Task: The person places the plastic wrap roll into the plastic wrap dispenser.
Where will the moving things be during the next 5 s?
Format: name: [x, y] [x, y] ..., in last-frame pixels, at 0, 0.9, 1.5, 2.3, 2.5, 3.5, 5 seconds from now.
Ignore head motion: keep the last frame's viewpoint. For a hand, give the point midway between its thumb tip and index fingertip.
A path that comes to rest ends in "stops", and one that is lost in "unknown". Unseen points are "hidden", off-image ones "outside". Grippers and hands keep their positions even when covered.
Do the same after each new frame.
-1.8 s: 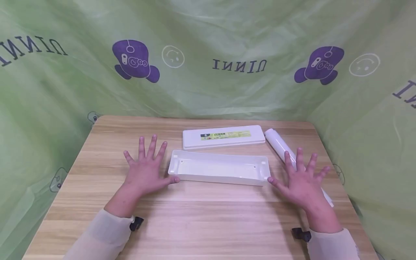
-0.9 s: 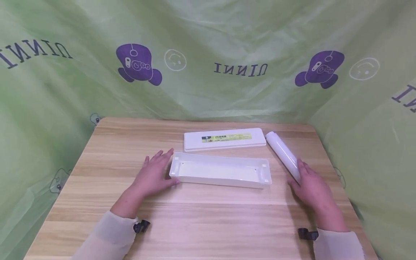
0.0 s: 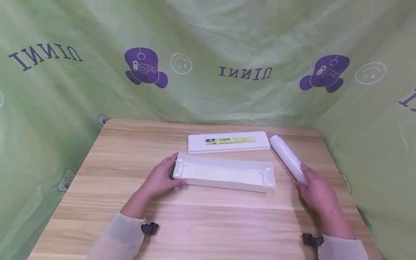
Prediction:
white plastic wrap roll: [300, 171] [301, 171] [301, 169] [299, 168] [298, 168] [293, 166] [284, 165]
right hand: [301, 173] [304, 173] [305, 171] [303, 170] [303, 170] [298, 170] [289, 169]

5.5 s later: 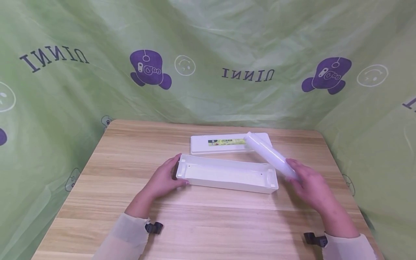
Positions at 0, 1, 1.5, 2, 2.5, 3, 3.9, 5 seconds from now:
white plastic wrap roll: [284, 166] [278, 165] [274, 164] [271, 165] [267, 165] [263, 164] [255, 165] [246, 166]
right hand: [288, 170] [283, 169] [279, 169] [276, 169] [271, 169] [268, 170] [260, 170] [249, 170]

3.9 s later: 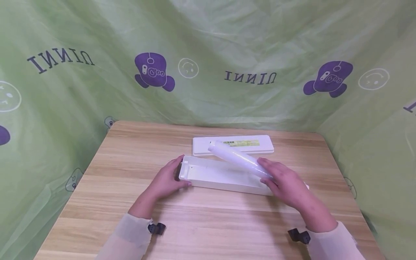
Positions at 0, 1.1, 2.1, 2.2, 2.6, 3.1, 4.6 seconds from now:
white plastic wrap roll: [257, 166] [248, 167] [239, 170] [239, 170] [236, 172] [233, 173] [230, 173]
right hand: [262, 172] [251, 172] [241, 175] [240, 175] [238, 176] [235, 176] [233, 176]

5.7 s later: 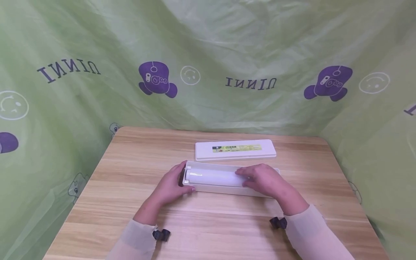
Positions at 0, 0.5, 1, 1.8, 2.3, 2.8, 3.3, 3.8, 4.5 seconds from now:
right hand: [240, 180] [243, 178] [246, 176] [253, 176] [257, 178] [259, 179] [262, 180] [265, 180] unknown

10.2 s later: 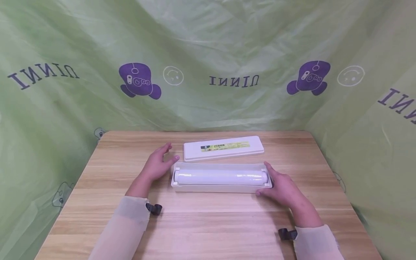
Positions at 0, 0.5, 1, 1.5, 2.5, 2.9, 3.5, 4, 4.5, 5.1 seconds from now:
left hand: [173, 149] [174, 149] [177, 150] [178, 151] [184, 151] [186, 151] stops

